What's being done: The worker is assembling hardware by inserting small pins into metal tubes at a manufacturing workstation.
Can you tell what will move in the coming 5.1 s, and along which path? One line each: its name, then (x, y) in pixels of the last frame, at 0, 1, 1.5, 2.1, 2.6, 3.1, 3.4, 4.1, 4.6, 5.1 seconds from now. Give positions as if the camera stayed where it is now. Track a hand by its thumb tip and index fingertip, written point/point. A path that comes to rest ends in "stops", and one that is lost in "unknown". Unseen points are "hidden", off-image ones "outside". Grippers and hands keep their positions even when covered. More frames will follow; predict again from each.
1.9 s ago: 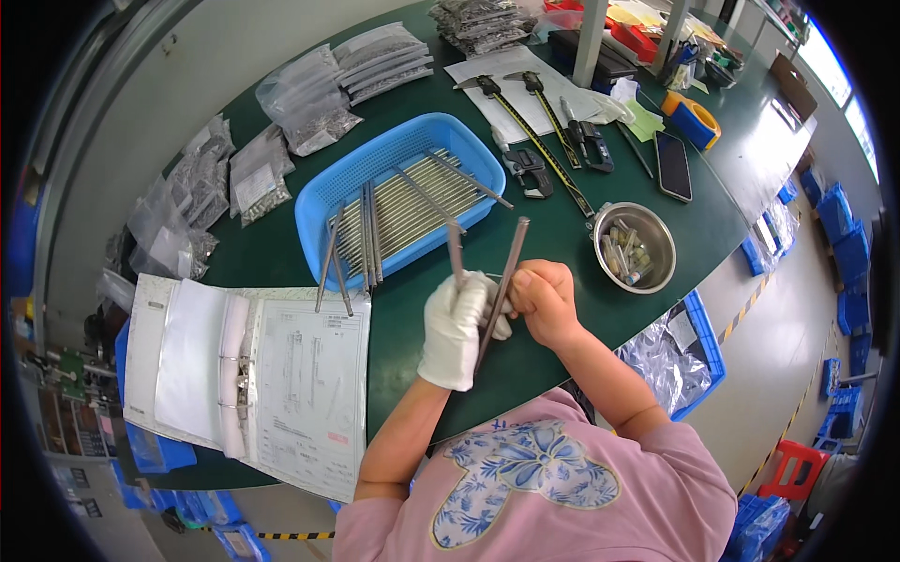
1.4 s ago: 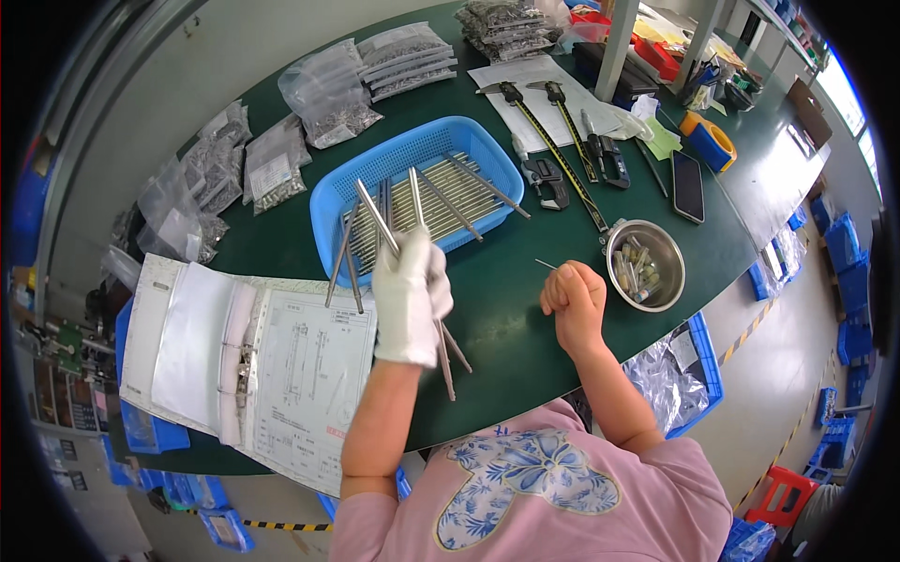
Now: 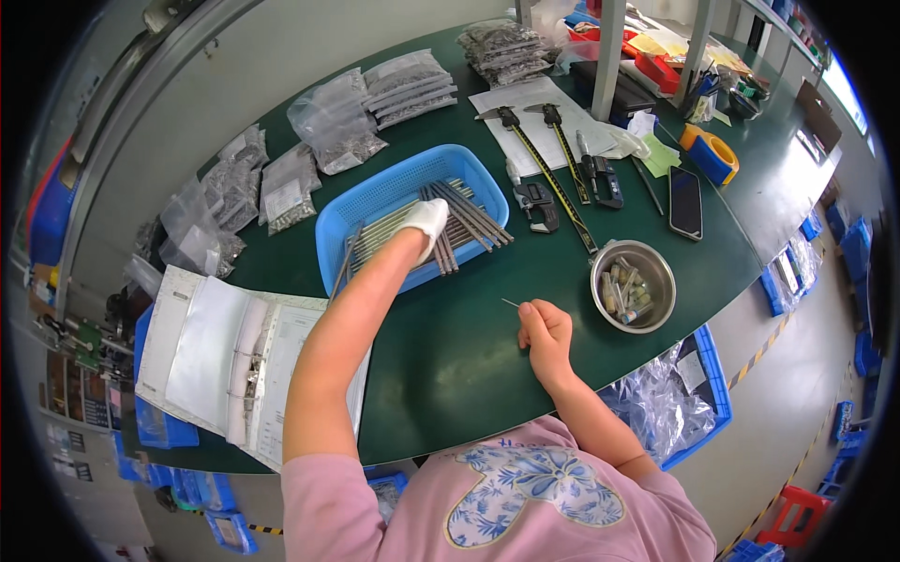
thin metal pin: (513, 303) (521, 261) (524, 264) (537, 264) (512, 285) (524, 281) (466, 306) (459, 290) (444, 324) (428, 322)
steel tube: (440, 236) (468, 315) (475, 323) (487, 322) (479, 298) (455, 288) (437, 282) (435, 277) (396, 275) (402, 274)
left hand: (440, 213)/(442, 220) (459, 322)/(485, 333) (464, 331)/(491, 341) (475, 327)/(494, 327) (466, 307)/(490, 314) (449, 297)/(473, 306) (417, 280)/(456, 290) (421, 273)/(456, 278) (378, 261)/(405, 261) (382, 259)/(410, 261)
right hand: (523, 303)/(526, 331) (537, 274)/(553, 302) (539, 276)/(551, 302) (552, 276)/(561, 303) (529, 297)/(544, 318) (525, 298)/(540, 322) (482, 316)/(506, 333) (461, 296)/(475, 299) (452, 324)/(456, 319) (443, 322)/(441, 317)

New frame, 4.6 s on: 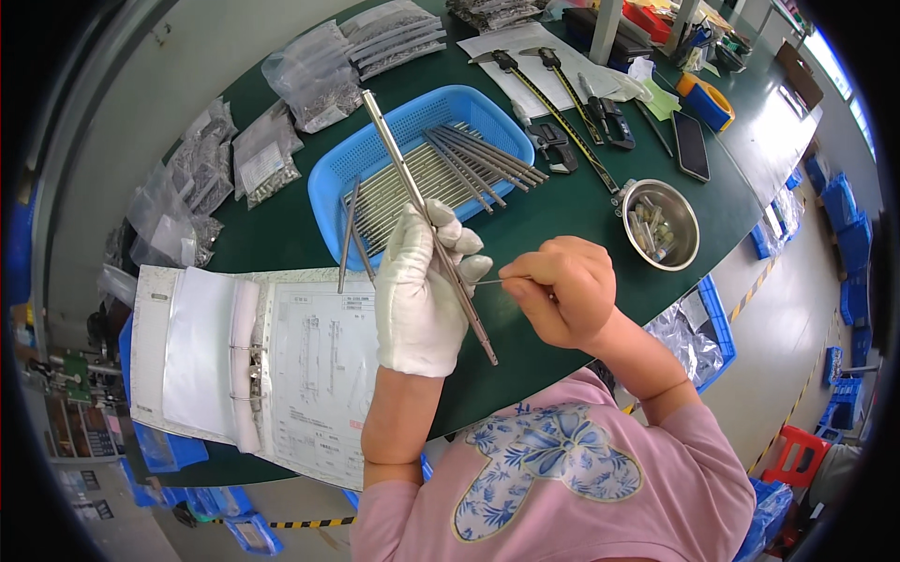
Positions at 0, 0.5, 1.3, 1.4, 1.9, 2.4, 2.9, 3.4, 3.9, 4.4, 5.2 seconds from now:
thin metal pin: (498, 281) (475, 282) (491, 314) (491, 312) (480, 305) (570, 249) (552, 252) (542, 254) (539, 258) stops
steel tube: (430, 230) (438, 228) (423, 237) (421, 236) (429, 237) (371, 194) (355, 247) (364, 246) hidden hidden hidden
steel tube: (458, 174) (458, 174) (458, 174) (458, 174) (458, 174) (458, 174) (458, 174) (458, 174) (458, 174) (450, 185) (387, 205)
left hand: (405, 215)/(439, 212) (410, 213)/(446, 211) (390, 210)/(421, 207) (389, 210)/(418, 206) (399, 211)/(425, 208) (374, 173)/(387, 173) (347, 218)/(344, 218) (357, 237)/(358, 238) (398, 170)/(381, 179) (424, 162)/(426, 166) (378, 173)/(385, 177)
right hand: (505, 280)/(515, 274) (490, 280)/(494, 273) (503, 309)/(512, 307) (503, 307)/(513, 306) (495, 308)/(498, 301) (599, 242)/(601, 244) (568, 250)/(572, 249) (556, 250)/(558, 250) (552, 253)/(555, 254) (549, 250)/(553, 252) (543, 254)/(548, 254)

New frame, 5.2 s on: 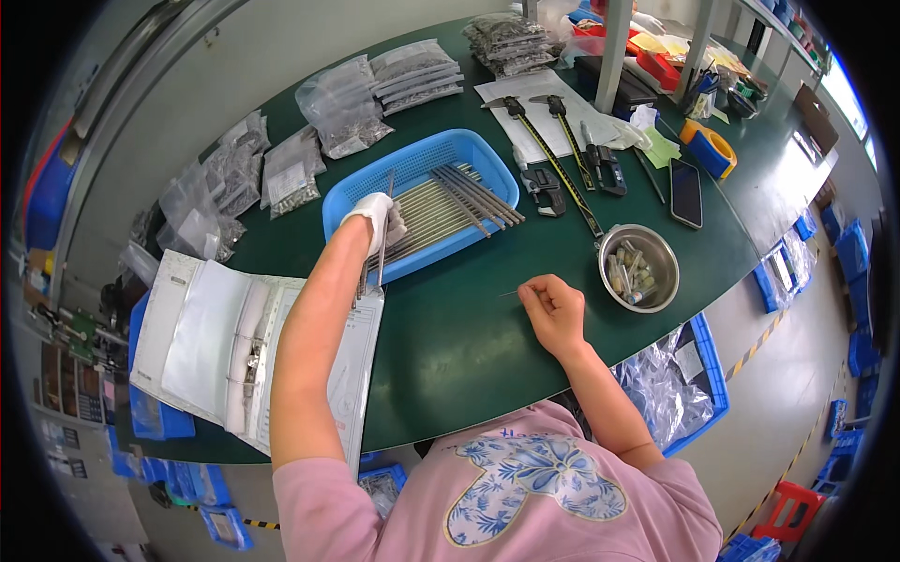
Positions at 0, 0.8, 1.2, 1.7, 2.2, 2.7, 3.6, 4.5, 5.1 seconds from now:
thin metal pin: (512, 292) (491, 286) (481, 290) (468, 300) (481, 273) (480, 271) (483, 234) (503, 200) (509, 204)
steel tube: (385, 232) (426, 224) (394, 233) (393, 222) (401, 216) (415, 212) (428, 209) (475, 225) (476, 222)
left hand: (387, 203)/(392, 207) (422, 192)/(436, 171) (412, 202)/(426, 178) (418, 206)/(436, 185) (419, 213)/(442, 193) (431, 214)/(456, 194) (443, 225)/(469, 206) (477, 242)/(504, 235) (483, 240)/(505, 235)
right hand: (523, 289)/(527, 290) (511, 284)/(513, 280) (494, 289)/(500, 284) (482, 304)/(487, 300) (494, 278)/(501, 274) (491, 273)/(499, 269) (501, 236)/(506, 231) (517, 206)/(524, 204) (526, 210)/(533, 209)

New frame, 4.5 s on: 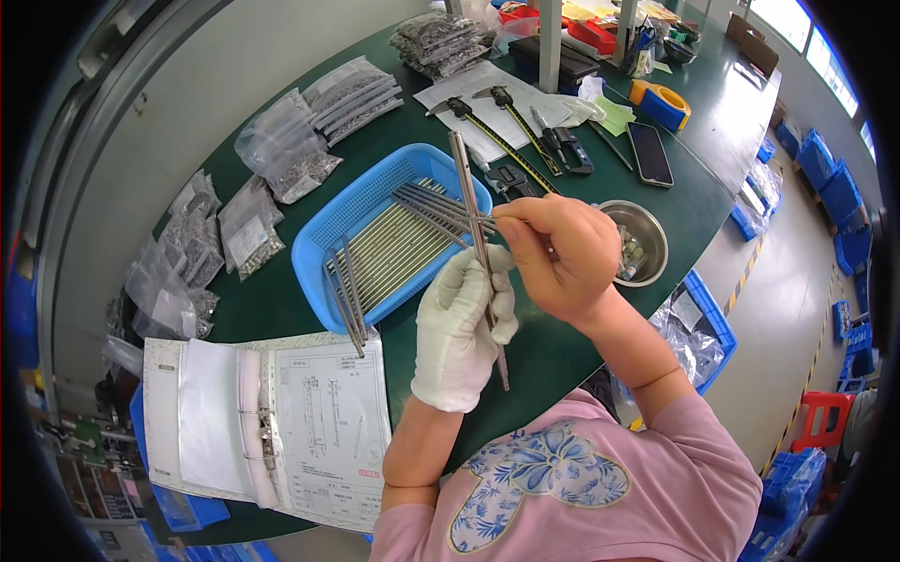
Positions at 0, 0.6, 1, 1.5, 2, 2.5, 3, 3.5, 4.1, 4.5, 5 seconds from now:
thin metal pin: (492, 218) (498, 220) (518, 184) (520, 182) (589, 158) (512, 219) (503, 230) (482, 307) (475, 331) (468, 335) (463, 313)
steel tube: (482, 261) (477, 258) (482, 263) (495, 267) (431, 272) (337, 306) hidden hidden hidden hidden hidden
steel tube: hidden hidden hidden hidden hidden (434, 225) (433, 229) (424, 265) (379, 303) (366, 300) (360, 304)
left hand: (472, 266)/(496, 251) (476, 262)/(497, 250) (477, 264)/(500, 256) (489, 269)/(514, 264) (421, 251)/(443, 247) (325, 287)/(322, 281) (413, 203)/(416, 218) (377, 209)/(411, 210) (373, 229)/(411, 224) (370, 233)/(409, 225) (369, 242)/(414, 241)
right hand: (507, 221)/(515, 218) (516, 222)/(525, 220) (542, 189)/(550, 187) (542, 183)/(549, 177) (596, 165)/(593, 166) (529, 215)/(531, 217) (519, 228)/(521, 227) (500, 296)/(512, 294) (489, 323)/(499, 324) (479, 333)/(486, 326) (478, 311)/(489, 306)

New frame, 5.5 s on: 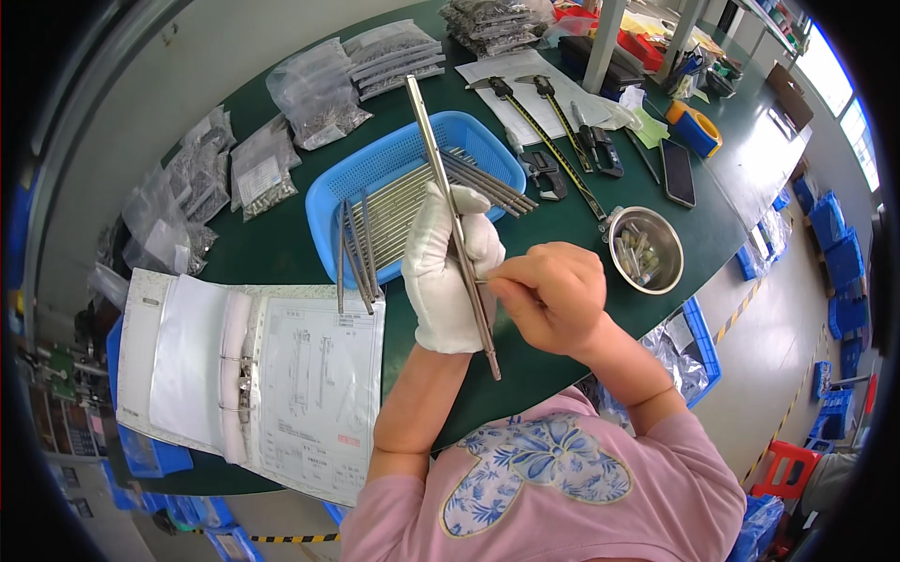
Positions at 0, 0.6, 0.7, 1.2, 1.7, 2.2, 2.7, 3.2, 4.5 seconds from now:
thin metal pin: (485, 281) (504, 233) (505, 236) (511, 246) (544, 190) (580, 194) (579, 146) (560, 139) (561, 194)
steel tube: (456, 229) (504, 225) (505, 222) (537, 213) (567, 232) (571, 232) (591, 246) (567, 244) hidden
left hand: (422, 195)/(476, 200) (440, 208)/(508, 206) (440, 206)/(507, 204) (460, 211)/(512, 205) (483, 235)/(537, 235) (487, 232)/(535, 239) (514, 248)/(550, 259) (512, 232)/(547, 243) (440, 174)/(427, 192)
right hand: (494, 282)/(507, 277) (516, 234)/(534, 233) (517, 237)/(534, 235) (526, 244)/(543, 244) (557, 193)/(577, 193) (578, 190)/(591, 193) (593, 153)/(610, 157) (585, 141)/(585, 138) (579, 188)/(575, 196)

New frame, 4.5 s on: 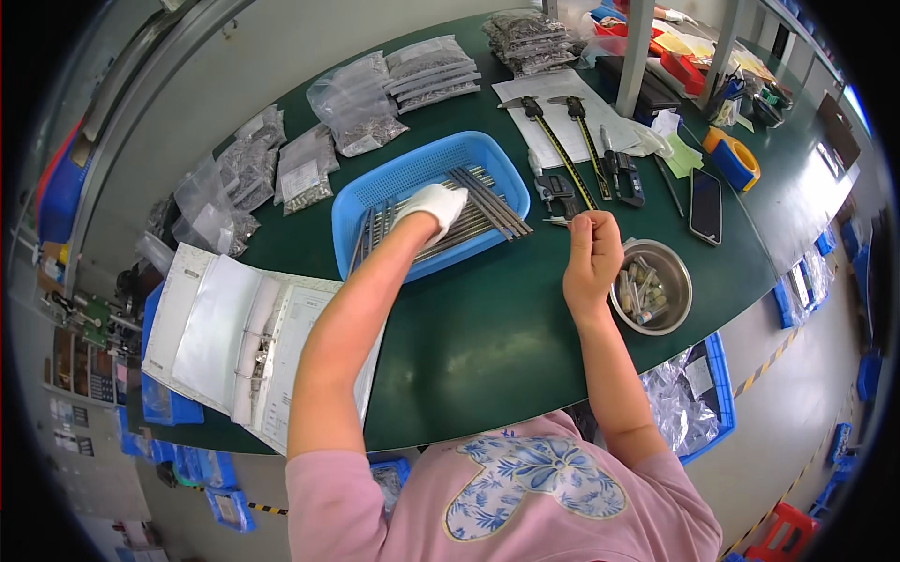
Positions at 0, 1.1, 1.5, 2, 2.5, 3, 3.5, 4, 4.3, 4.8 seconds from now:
thin metal pin: (558, 221) (474, 305) (458, 303) (451, 313) (442, 323) (423, 297) (416, 289) (445, 251) (444, 248) (494, 206)
steel tube: (461, 211) (427, 234) (421, 224) (462, 231) (395, 230) (380, 239) (403, 235) (429, 248) (433, 244) (461, 253)
left hand: (459, 192)/(448, 207) (412, 205)/(439, 217) (406, 207)/(435, 217) (440, 200)/(463, 222) (381, 213)/(415, 224) (368, 229)/(416, 230) (383, 223)/(424, 203) (408, 241)/(454, 214) (417, 241)/(447, 207) (448, 269)/(480, 235)
right hand: (576, 215)/(573, 223) (489, 292)/(506, 309) (468, 298)/(495, 312) (494, 301)/(499, 294) (447, 316)/(447, 309) (440, 300)/(439, 291) (433, 298)/(436, 291) (458, 253)/(464, 248) (461, 252)/(464, 248) (512, 210)/(517, 209)

